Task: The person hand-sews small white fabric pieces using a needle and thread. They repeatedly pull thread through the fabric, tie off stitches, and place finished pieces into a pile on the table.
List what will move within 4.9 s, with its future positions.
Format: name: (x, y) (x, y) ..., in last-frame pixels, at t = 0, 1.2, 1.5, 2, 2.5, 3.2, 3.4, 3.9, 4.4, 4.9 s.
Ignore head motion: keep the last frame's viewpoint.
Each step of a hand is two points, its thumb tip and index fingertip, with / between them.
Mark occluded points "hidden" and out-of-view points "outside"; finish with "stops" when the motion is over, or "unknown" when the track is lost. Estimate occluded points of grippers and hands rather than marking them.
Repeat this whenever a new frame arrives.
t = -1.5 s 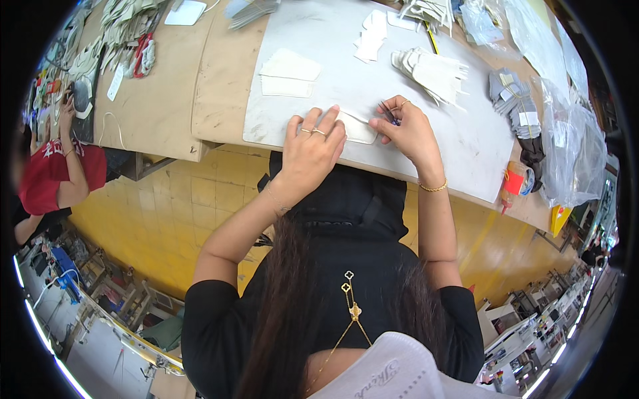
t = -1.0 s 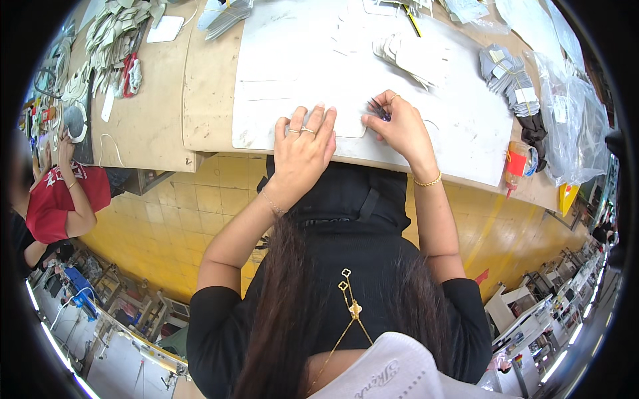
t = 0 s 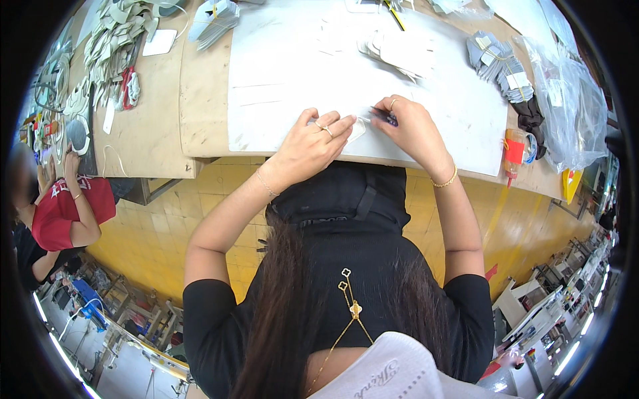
thread snips with purple handles: (384, 116) (359, 111) (373, 102) (366, 95) (371, 135) (354, 136) (351, 128) (370, 147) (426, 129) (373, 131)
short white tape strip: (363, 119) (338, 141) (341, 144) (341, 145) (342, 146) (336, 140) (333, 133) (349, 129) (359, 121) (355, 125)
left hand: (340, 142)/(347, 129) (329, 122)/(328, 105) (331, 132)/(337, 114) (330, 133)/(337, 118) (331, 132)/(338, 116) (326, 115)/(333, 93) (328, 122)/(341, 100) (333, 126)/(345, 106) (336, 121)/(337, 106) (332, 122)/(330, 114)
right hand: (375, 121)/(377, 110) (361, 110)/(344, 92) (359, 104)/(365, 98) (353, 97)/(355, 91) (372, 126)/(361, 117) (362, 130)/(359, 117) (363, 120)/(349, 106) (375, 141)/(367, 124) (416, 134)/(425, 114) (378, 142)/(378, 127)

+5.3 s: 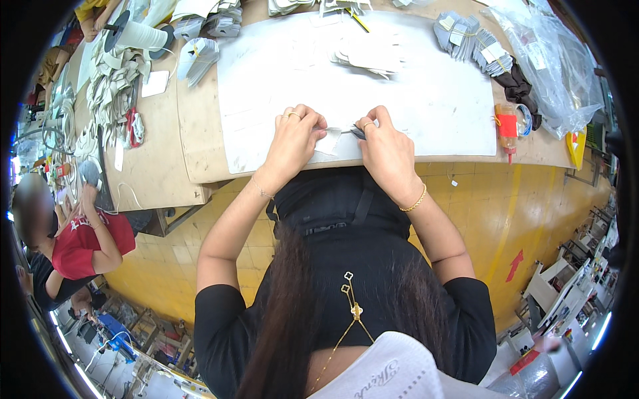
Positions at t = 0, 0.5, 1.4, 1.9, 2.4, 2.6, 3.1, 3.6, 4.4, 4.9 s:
thread snips with purple handles: (358, 133) (388, 129) (495, 157) (454, 135) (330, 104) (273, 140) (287, 49) hidden hidden (532, 322)
long white tape strip: hidden hidden (163, 63) (165, 51) (160, 100) (196, 176) (278, 94) (266, 55) (256, 17) (379, 184)
black spool of white tape: (140, 37) (140, 37) (140, 37) (140, 37) (105, 56) (40, 151) (68, 160) (99, 107) (147, 25) (142, 37)
left hand: (322, 132)/(320, 127) (328, 126)/(326, 122) (189, 44)/(182, 44) (178, 41)/(179, 50) (184, 136)/(184, 144) (269, 267)/(268, 256) (345, 208)/(333, 202) (183, 46)/(228, 21) (180, 30)/(209, 12) (135, 82)/(140, 78)
right hand: (364, 141)/(363, 127) (387, 133)/(389, 125) (478, 156)/(491, 154) (439, 136)/(449, 132) (299, 110)/(302, 106) (220, 109)/(220, 130) (231, 11)/(215, 14) unknown

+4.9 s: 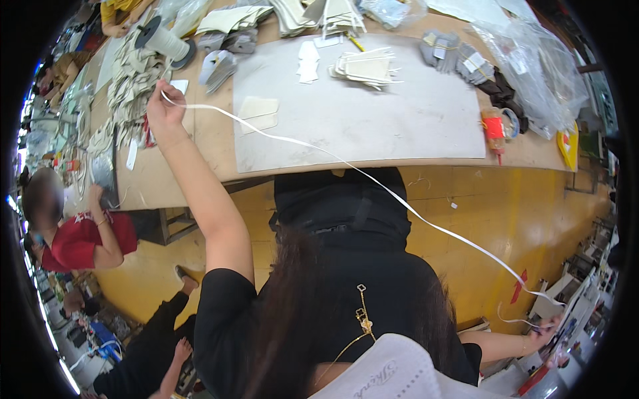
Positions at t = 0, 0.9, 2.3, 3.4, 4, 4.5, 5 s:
thread snips with purple handles: (539, 329) (214, 53) (177, 81) (182, 74) (180, 75) (188, 171) (143, 125)
long white tape strip: (364, 174) (247, 195) (206, 153) (172, 289) (174, 280) (180, 304) (130, 223)
black spool of white tape: (166, 43) (171, 43) (151, 49) (97, 108) (163, 43) hidden hidden
left hand: (155, 82)/(160, 79) (267, 265)/(264, 259) (177, 118)/(181, 123) outside outside (127, 323)/(133, 316) (157, 283)/(164, 279)
right hand: (557, 321)/(561, 312) (220, 59)/(206, 49) (184, 77)/(178, 75) (185, 76)/(181, 66) (182, 75)/(178, 66) (172, 187)/(198, 201) (95, 91)/(78, 136)

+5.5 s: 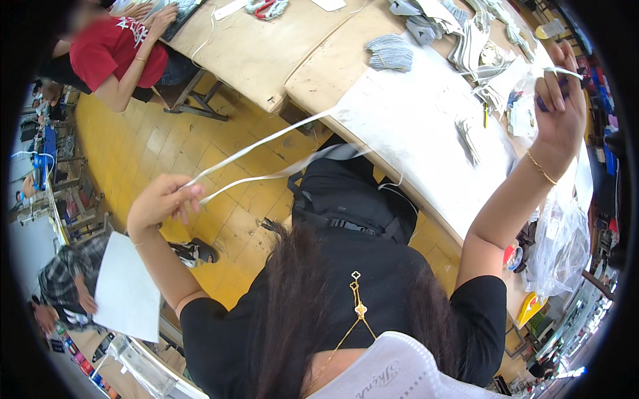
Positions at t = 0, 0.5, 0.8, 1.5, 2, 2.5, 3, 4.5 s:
thread snips with purple handles: (549, 95) (459, 113) (415, 162) (416, 166) (455, 208) (492, 246) (487, 194) (483, 167)
long white tape strip: (280, 135) (392, 176) (402, 183) (395, 145) (382, 138) (437, 188) (456, 163) (440, 186)
left hand: (199, 187)/(200, 196) (263, 142)/(267, 127) (403, 122)/(404, 141) (364, 69)/(379, 79) (250, 13)/(268, 10) (402, 117)/(407, 117) (424, 146)/(425, 143) (381, 91)/(375, 82)
right hand: (572, 67)/(554, 38) (453, 121)/(441, 91) (403, 166)/(399, 118) (402, 160)/(400, 137) (433, 201)/(431, 209) (483, 229)/(483, 225) (473, 185)/(474, 178) (470, 156)/(465, 154)

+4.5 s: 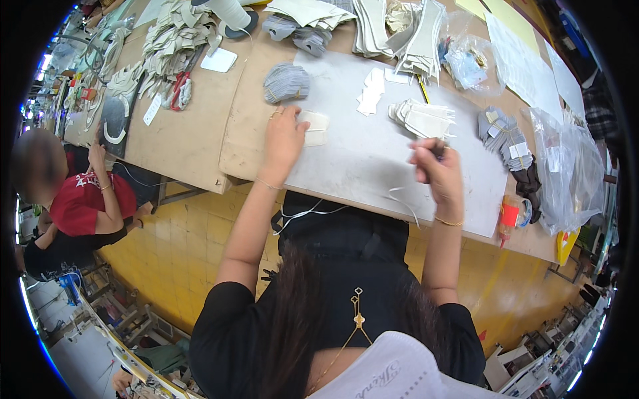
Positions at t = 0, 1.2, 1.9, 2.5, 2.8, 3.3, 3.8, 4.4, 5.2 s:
thread snips with purple handles: (437, 151) (396, 156) (390, 154) (410, 175) (410, 174) (399, 167) (402, 188) (398, 190) (402, 186)
white fabric piece: (312, 122) (377, 172) (377, 175) (377, 173) (378, 173) (378, 187) (381, 185) (376, 181) (392, 189)
long white tape strip: (397, 195) (369, 155) (368, 153) (382, 166) (385, 168) (392, 163) (396, 170) (380, 188) (384, 198)
left hand: (307, 123)/(297, 117) (366, 176)/(370, 162) (364, 178)/(368, 165) (362, 176)/(371, 160) (362, 177)/(376, 161) (376, 182)/(385, 174) (373, 181)/(384, 173) (374, 162)/(389, 153) (376, 188)/(386, 171)
right hand: (417, 148)/(412, 146) (379, 159)/(382, 162) (379, 158)/(385, 166) (397, 176)/(404, 186) (397, 176)/(403, 184) (398, 169)/(403, 165) (407, 189)/(403, 175) (408, 193)/(401, 174) (407, 187)/(402, 174)

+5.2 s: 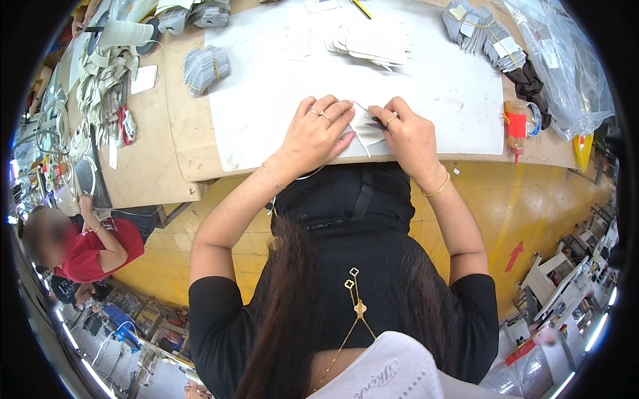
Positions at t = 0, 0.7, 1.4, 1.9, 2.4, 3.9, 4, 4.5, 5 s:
thread snips with purple handles: (377, 123) (366, 131) (385, 139) (405, 131) (397, 135) (438, 85) (433, 81) (346, 99) (332, 97)
white fabric piece: (365, 130) (355, 123) (363, 118) (359, 117) (349, 128) hidden hidden hidden hidden
white fabric piece: (247, 116) (247, 116) (247, 116) (247, 116) hidden (300, 118) (329, 119) (325, 128) (327, 130)
long white tape strip: (360, 143) (353, 136) (364, 127) (377, 121) (376, 129) (407, 120) (410, 120) (321, 110) (311, 108)
left hand: (348, 134)/(352, 112) (337, 116)/(342, 91) (346, 123)/(355, 104) (349, 114)/(352, 97) (347, 123)/(342, 111) (294, 117)/(287, 100) (313, 118)/(308, 99) (319, 138)/(318, 122) (321, 138)/(319, 123)
right hand: (383, 122)/(373, 109) (379, 124)/(363, 107) (392, 135)/(380, 122) (403, 132)/(399, 116) (393, 138)/(401, 127) (416, 80)/(432, 89) (417, 76)/(430, 84) (329, 110)/(335, 113) (320, 108)/(331, 112)

